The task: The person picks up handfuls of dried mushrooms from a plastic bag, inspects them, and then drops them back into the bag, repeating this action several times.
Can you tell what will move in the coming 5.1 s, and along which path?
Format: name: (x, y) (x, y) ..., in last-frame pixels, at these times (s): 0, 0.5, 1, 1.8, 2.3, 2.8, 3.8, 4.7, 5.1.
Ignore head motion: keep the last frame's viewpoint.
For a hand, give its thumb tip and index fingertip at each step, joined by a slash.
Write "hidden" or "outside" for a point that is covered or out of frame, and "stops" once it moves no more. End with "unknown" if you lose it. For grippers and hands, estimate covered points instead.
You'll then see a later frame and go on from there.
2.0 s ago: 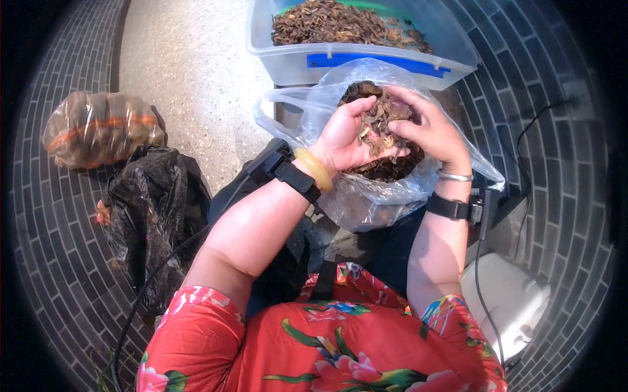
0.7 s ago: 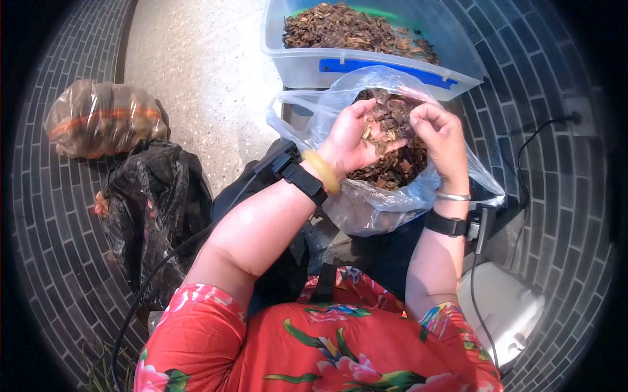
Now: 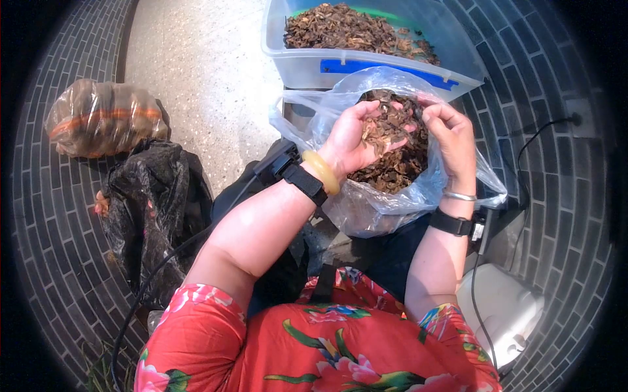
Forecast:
left hand: (375, 102)/(401, 107) (376, 104)/(402, 108) (379, 108)/(405, 113) (374, 103)/(401, 105) (372, 104)/(398, 105) (373, 107)/(395, 108) (374, 105)/(397, 106) (375, 106)/(399, 108) (370, 104)/(389, 105)
right hand: (425, 115)/(423, 119) (422, 114)/(416, 113) (416, 98)/(400, 93) (421, 113)/(407, 112) (419, 110)/(409, 109) (416, 114)/(403, 109) (388, 142)/(385, 101) (399, 133)/(393, 118) (376, 135)/(382, 115)

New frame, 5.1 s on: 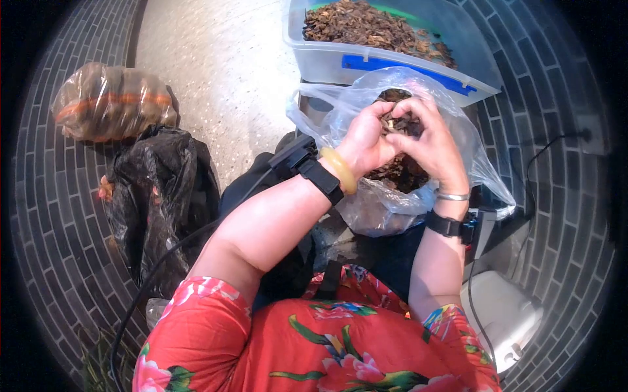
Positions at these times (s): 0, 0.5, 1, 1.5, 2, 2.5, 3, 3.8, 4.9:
handful of dried mushrooms: (400, 124) (404, 125) (406, 126) (413, 138) (429, 94) hidden hidden hidden hidden
left hand: (390, 104)/(409, 106) (392, 105)/(409, 104) (394, 106)/(416, 106) (403, 116)/(429, 119) (415, 63)/(441, 68) (386, 72)/(405, 71) (382, 104)/(389, 100) (381, 100)/(389, 96) (397, 102)/(426, 110)
right hand: (395, 135)/(402, 115) (423, 114)/(422, 112) (440, 111)/(435, 109) (443, 104)/(440, 91) (425, 124)/(427, 112) (414, 138)/(420, 114) (376, 151)/(378, 113) (397, 138)/(396, 115) (446, 117)/(434, 107)

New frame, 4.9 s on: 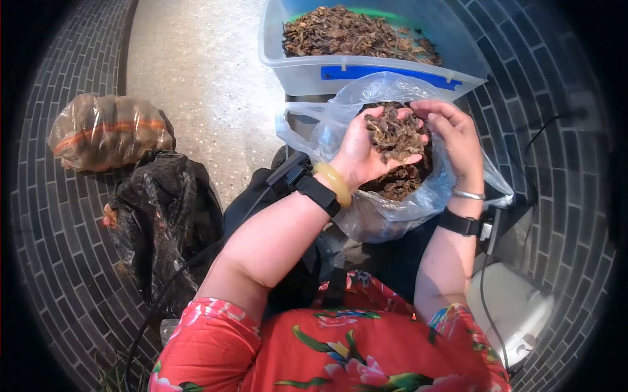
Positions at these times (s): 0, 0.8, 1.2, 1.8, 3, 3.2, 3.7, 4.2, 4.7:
left hand: (380, 108)/(410, 112) (391, 116)/(424, 129) (387, 113)/(422, 122) (385, 108)/(421, 118) (385, 107)/(423, 117) (384, 106)/(421, 116) (384, 106)/(419, 116) (381, 112)/(412, 113) (382, 110)/(417, 118)
right hand: (432, 117)/(419, 108) (408, 117)/(393, 113) (404, 139)/(390, 109) (425, 123)/(407, 104) (436, 106)/(413, 103) (441, 102)/(412, 101) (453, 98)/(409, 99) (391, 132)/(388, 107) (408, 123)/(399, 111)

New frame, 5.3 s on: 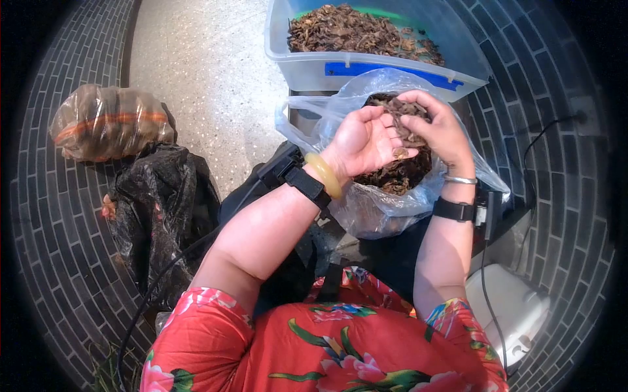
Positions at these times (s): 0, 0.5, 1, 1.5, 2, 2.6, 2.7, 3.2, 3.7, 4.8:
handful of dried mushrooms: (408, 120) (410, 122) (412, 129) (397, 132) (391, 125) (384, 121) (384, 122) (387, 127) (395, 134) hidden
left hand: (380, 105)/(413, 111) (379, 103)/(417, 115) (376, 98)/(412, 109) (380, 106)/(407, 113) (375, 101)/(404, 107) (369, 98)/(398, 99) (368, 100)/(397, 101) (375, 103)/(404, 108) (383, 111)/(411, 115) (386, 128)/(396, 124)
right hand: (403, 119)/(400, 101) (423, 112)/(405, 96) (425, 125)/(401, 110) (451, 88)/(404, 97) (429, 113)/(420, 112) (430, 108)/(416, 117) (433, 109)/(419, 115) (435, 110)/(424, 108) (429, 107)/(418, 101) (394, 130)/(402, 102)

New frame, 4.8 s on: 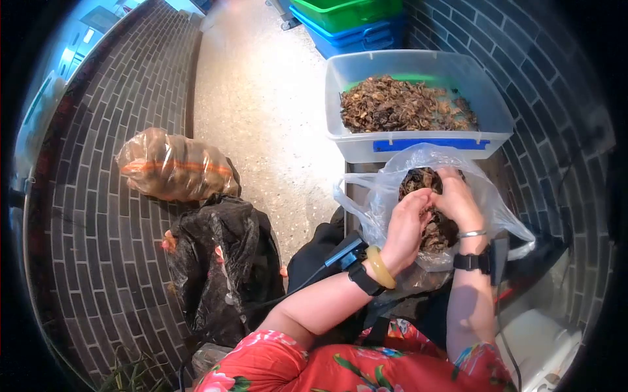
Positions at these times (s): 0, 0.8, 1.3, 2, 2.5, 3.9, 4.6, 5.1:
handful of dried mushrooms: hidden hidden hidden (432, 188) (436, 194) (437, 200) (431, 193) (439, 194)
left hand: (422, 196)/(431, 191) (407, 178)/(416, 173) (407, 177)/(419, 175) (416, 182)/(435, 186) (421, 176)/(446, 179) (423, 180)/(449, 184) (416, 176)/(442, 176) (420, 175)/(450, 180)
right hand: (432, 195)/(438, 168) (426, 202)/(429, 171) (434, 217)/(429, 179) (425, 198)/(428, 165) (461, 160)/(446, 163) (448, 183)/(436, 175) (433, 205)/(427, 181) (454, 174)/(438, 171)

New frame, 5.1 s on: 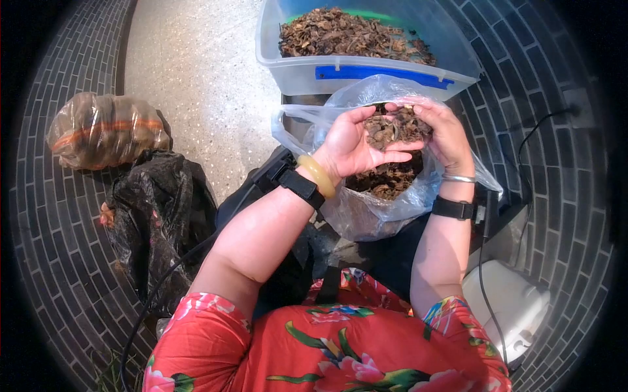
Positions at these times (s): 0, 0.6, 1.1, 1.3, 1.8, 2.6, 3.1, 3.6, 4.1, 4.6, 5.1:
handful of dried mushrooms: (396, 128) (395, 128) (391, 123) (394, 127) (397, 128) (387, 141) (387, 139) (387, 138) (385, 137) (384, 133) (380, 118)
right hand: (416, 107)/(397, 103) (423, 95)/(399, 103) (391, 129)/(384, 112) (411, 120)/(395, 108) (412, 113)/(397, 105) (449, 90)/(412, 104) (436, 98)/(416, 114) (445, 97)/(422, 109) (441, 97)/(418, 102) (423, 109)/(412, 110) (383, 155)/(386, 160)

